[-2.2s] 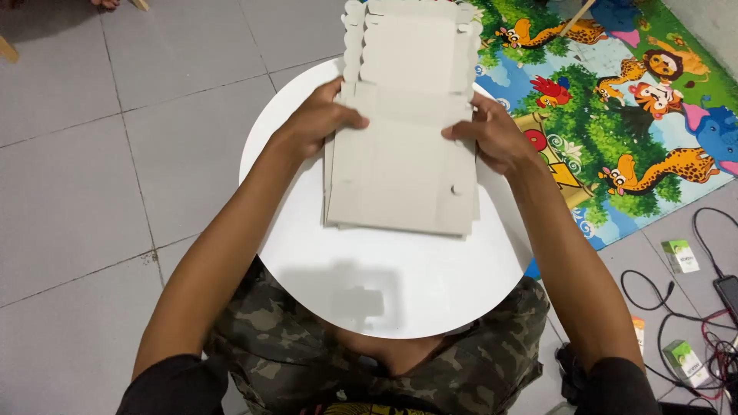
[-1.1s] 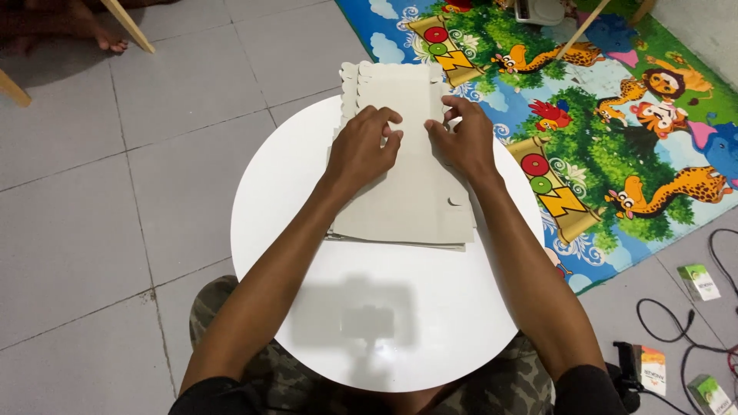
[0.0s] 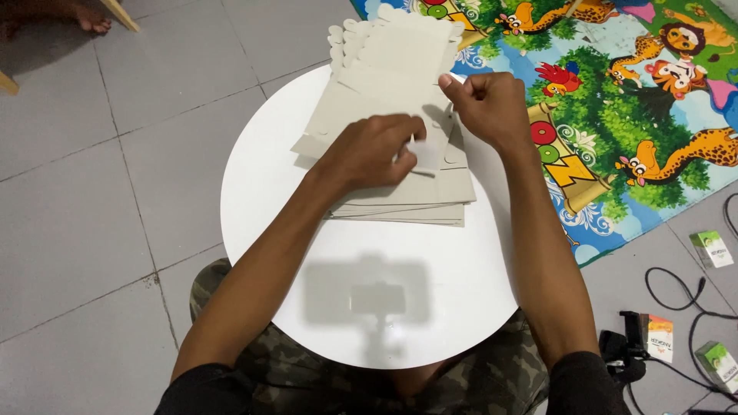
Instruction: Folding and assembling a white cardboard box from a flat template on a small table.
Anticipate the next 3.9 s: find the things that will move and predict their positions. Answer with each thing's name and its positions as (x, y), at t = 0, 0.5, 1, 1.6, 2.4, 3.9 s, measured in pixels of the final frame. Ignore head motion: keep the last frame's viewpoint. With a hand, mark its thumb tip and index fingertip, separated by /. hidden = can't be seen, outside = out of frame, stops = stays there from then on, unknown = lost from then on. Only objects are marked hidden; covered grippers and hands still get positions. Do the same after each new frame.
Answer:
white cardboard box template: (386, 95) (386, 81) (387, 74) (388, 75) (389, 75) (400, 80)
left hand: (400, 154)/(414, 142) (392, 124)/(413, 107) (408, 107)/(409, 104) (409, 106)/(407, 101) (406, 99)/(407, 103) (420, 155)/(420, 140)
right hand: (443, 77)/(473, 113) (434, 125)/(446, 148) (418, 116)/(423, 125) (417, 117)/(420, 127) (418, 122)/(423, 135) (455, 117)/(476, 112)

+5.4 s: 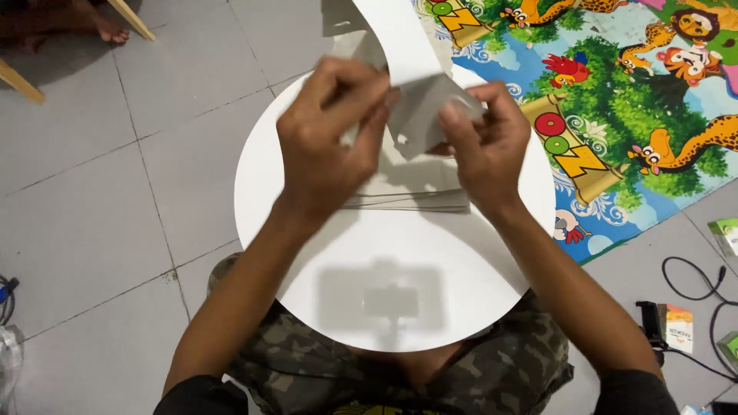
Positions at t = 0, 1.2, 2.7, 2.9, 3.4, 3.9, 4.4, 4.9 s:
white cardboard box template: (409, 75) (365, 210) (364, 215) (363, 215) (363, 215) (362, 214) (364, 221) (371, 224)
left hand: (390, 90)/(390, 87) (407, 150)/(404, 139) (406, 164)/(404, 136) (406, 165)/(404, 138) (407, 161)/(402, 136) (401, 147)/(404, 138) (403, 152)/(408, 145) (407, 161)/(421, 151)
right hand: (449, 110)/(460, 111) (420, 136)/(426, 150) (412, 147)/(413, 153) (414, 147)/(415, 154) (415, 147)/(414, 154) (407, 148)/(408, 152) (410, 149)/(411, 157) (435, 143)/(438, 123)

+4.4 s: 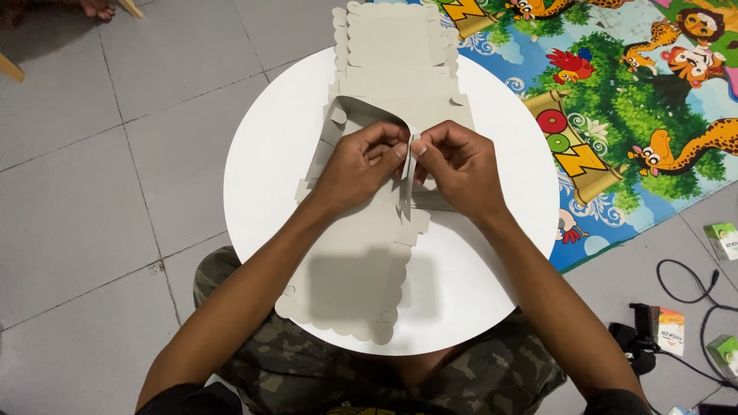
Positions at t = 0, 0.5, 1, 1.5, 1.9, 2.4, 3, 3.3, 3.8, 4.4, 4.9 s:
white cardboard box template: (363, 219) (370, 223) (381, 200) (382, 175) (387, 183) (383, 183) (391, 173) (423, 150) (410, 103) (349, 140) (345, 141)
left hand: (407, 148)/(411, 140) (412, 158)/(427, 148) (337, 101)/(355, 94) (336, 113)/(307, 162) (362, 146)/(338, 162) (362, 166)/(365, 154) (342, 166)/(379, 149) (375, 166)/(376, 161) (400, 188)/(375, 199) (394, 154)/(382, 150) (382, 169)/(376, 168)
right hand: (415, 144)/(415, 152) (441, 139)/(445, 117) (461, 128)/(451, 107) (464, 133)/(466, 155) (436, 185)/(444, 193) (446, 204)/(414, 170) (442, 201)/(419, 146) (459, 168)/(442, 149) (461, 125)/(465, 95) (393, 183)/(447, 151) (430, 138)/(437, 133)

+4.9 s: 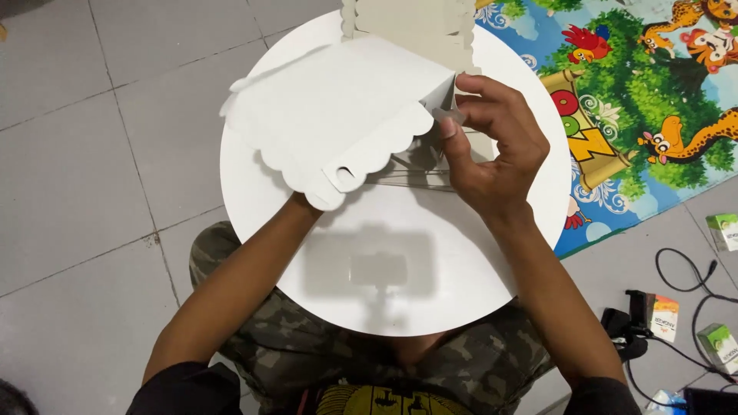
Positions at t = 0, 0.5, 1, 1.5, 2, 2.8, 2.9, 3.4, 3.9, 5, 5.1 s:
white cardboard box template: (352, 118) (350, 144) (348, 158) (352, 159) (359, 160) (463, 101) (453, 95) (387, 42) (424, 54) (416, 64) (421, 62)
left hand: (389, 150)/(382, 148) (341, 160)/(338, 162) (342, 170)/(341, 176) (343, 176)/(344, 184) (417, 180)/(416, 194) (359, 117)/(416, 110) (357, 121)/(408, 105) (379, 90)/(372, 78) (414, 170)/(446, 105) (410, 215)/(446, 109) (402, 213)/(445, 103)
right hand: (446, 117)/(453, 112) (449, 122)/(452, 119) (436, 133)/(442, 134) (438, 132)/(446, 133) (422, 140)/(437, 131) (485, 111)/(479, 122) (481, 118)/(476, 129) (545, 78)/(545, 58) (442, 114)/(485, 90) (443, 116)/(476, 86) (465, 101)/(481, 88)

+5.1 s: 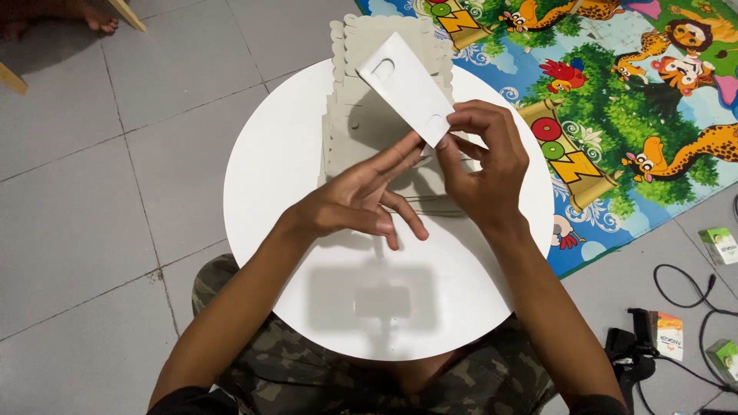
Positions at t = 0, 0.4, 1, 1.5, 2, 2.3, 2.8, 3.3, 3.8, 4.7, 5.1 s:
white cardboard box template: (398, 101) (406, 93) (428, 124) (386, 119) (387, 152) (378, 155) (369, 140) stops
left hand: (387, 234)/(422, 135) (381, 215)/(422, 173) (395, 178)/(416, 138) (404, 180)/(425, 159) (437, 180)/(411, 161) (426, 167)/(416, 161) (408, 151)/(404, 150) (413, 156)/(411, 155) (414, 153)/(410, 122) (413, 154)/(414, 127) (414, 157)/(417, 126)
right hand: (440, 132)/(454, 120) (452, 126)/(457, 120) (468, 165)/(458, 173) (417, 160)/(443, 137) (438, 140)/(445, 146) (434, 136)/(438, 144) (443, 138)/(436, 149) (440, 141)/(441, 150) (446, 139)/(443, 148) (443, 141)/(443, 149) (439, 143)/(442, 152)

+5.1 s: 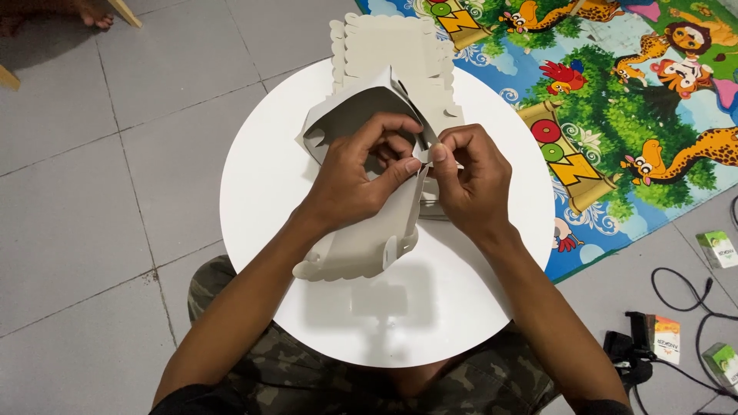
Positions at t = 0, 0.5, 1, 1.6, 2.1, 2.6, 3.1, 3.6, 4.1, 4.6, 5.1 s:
white cardboard box template: (369, 144) (365, 147) (367, 148) (362, 120) (385, 124) (394, 113) (423, 96) (468, 104) (431, 74) (433, 78) (431, 85)
left hand: (417, 160)/(420, 128) (419, 162)/(410, 132) (420, 163)/(407, 132) (393, 154)/(392, 170) (415, 160)/(428, 122) (421, 201)/(432, 101) (394, 176)/(424, 122) (405, 159)/(419, 156) (407, 157)/(420, 137) (409, 153)/(420, 143) (415, 158)/(424, 147)
right hand: (442, 146)/(444, 155) (435, 149)/(438, 160) (428, 154)/(429, 162) (417, 170)/(411, 169) (440, 148)/(449, 113) (417, 171)/(443, 115) (418, 162)/(442, 134) (438, 156)/(455, 158) (444, 138)/(443, 125) (442, 142)/(452, 121) (433, 155)/(449, 137)

